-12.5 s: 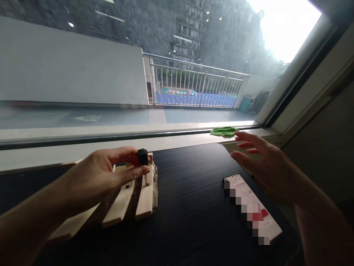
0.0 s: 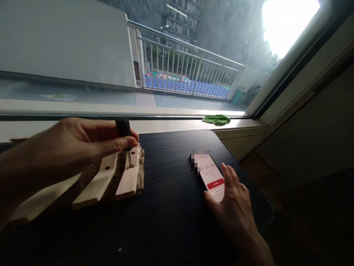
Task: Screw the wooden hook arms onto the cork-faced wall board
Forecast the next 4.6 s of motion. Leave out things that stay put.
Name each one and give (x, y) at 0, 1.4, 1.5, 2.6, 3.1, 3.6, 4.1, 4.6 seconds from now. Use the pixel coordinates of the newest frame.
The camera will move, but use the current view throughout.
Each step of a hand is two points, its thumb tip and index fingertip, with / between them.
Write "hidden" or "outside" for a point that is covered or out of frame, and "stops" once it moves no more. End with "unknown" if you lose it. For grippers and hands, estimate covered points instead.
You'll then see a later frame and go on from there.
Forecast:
black-handled screwdriver: (126, 137) (114, 135) (114, 136) (116, 141) stops
smartphone: (211, 177) (215, 158) stops
left hand: (133, 141)/(134, 132) (128, 145)/(128, 153) (128, 145)/(126, 154) (126, 153)/(124, 161) (128, 156)/(121, 166) (126, 157)/(123, 169) (128, 156)/(118, 170) (129, 155)/(116, 169)
right hand: (211, 189)/(224, 164) (106, 124)/(105, 125) (108, 124)/(102, 126) (111, 122)/(108, 126) (111, 123)/(110, 129) (112, 125)/(109, 133) (114, 126)/(101, 129) (117, 126)/(101, 127)

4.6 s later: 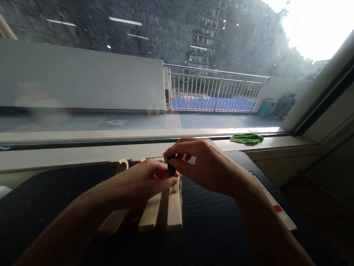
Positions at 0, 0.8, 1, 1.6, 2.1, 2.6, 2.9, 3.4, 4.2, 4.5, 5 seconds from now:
right hand: (175, 159)/(165, 160) (174, 161)/(167, 163) (172, 161)/(169, 165) (177, 162)/(168, 164) (175, 160)/(170, 161) (174, 162)/(171, 163) (174, 163)/(168, 159) (179, 160)/(168, 161) (176, 162)/(170, 158) (173, 162)/(171, 160) (172, 160)/(171, 162)

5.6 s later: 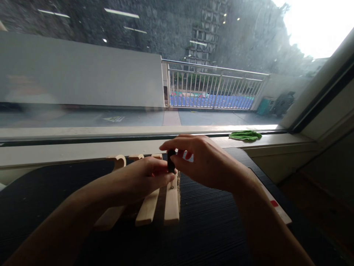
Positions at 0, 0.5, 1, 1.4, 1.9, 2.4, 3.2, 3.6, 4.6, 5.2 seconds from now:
black-handled screwdriver: (171, 165) (172, 166) (173, 169) (172, 170) (176, 164) (165, 152) (167, 152) (165, 152) (168, 152) (169, 153)
cork-faced board with wooden hook arms: (143, 189) (143, 189) (143, 189) (135, 191) (129, 176) (105, 155) (114, 156) (115, 157) (118, 159) (118, 159)
left hand: (175, 177)/(165, 188) (176, 176)/(165, 189) (97, 141)/(100, 140) (130, 171)/(129, 174) (122, 158)/(126, 161) (103, 153)/(104, 147) (108, 158)/(110, 152) (108, 160)/(110, 152) (109, 162)/(112, 160) (109, 163)/(111, 157)
right hand: (175, 156)/(162, 152) (174, 156)/(165, 156) (172, 163)/(167, 163) (171, 154)/(169, 158) (179, 156)/(180, 160) (170, 155)/(163, 153) (176, 157)/(168, 153) (173, 155)/(169, 155) (176, 155)/(171, 153) (177, 156)/(173, 153)

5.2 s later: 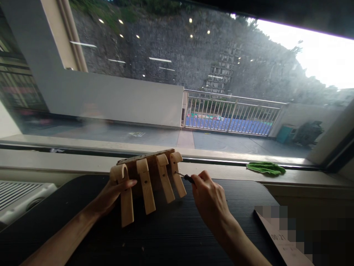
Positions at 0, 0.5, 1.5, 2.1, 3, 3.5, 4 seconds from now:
black-handled screwdriver: (189, 179) (185, 181) (187, 184) (188, 181) (197, 181) (194, 176) (193, 178)
cork-faced board with wooden hook arms: (150, 181) (151, 182) (151, 183) (151, 183) (151, 186) (151, 187) (153, 189)
right hand: (196, 184)/(192, 179) (194, 189)/(186, 184) (188, 184)/(191, 189) (194, 185)/(191, 186) (199, 183)/(197, 183) (196, 181)/(191, 177) (193, 182)/(189, 178)

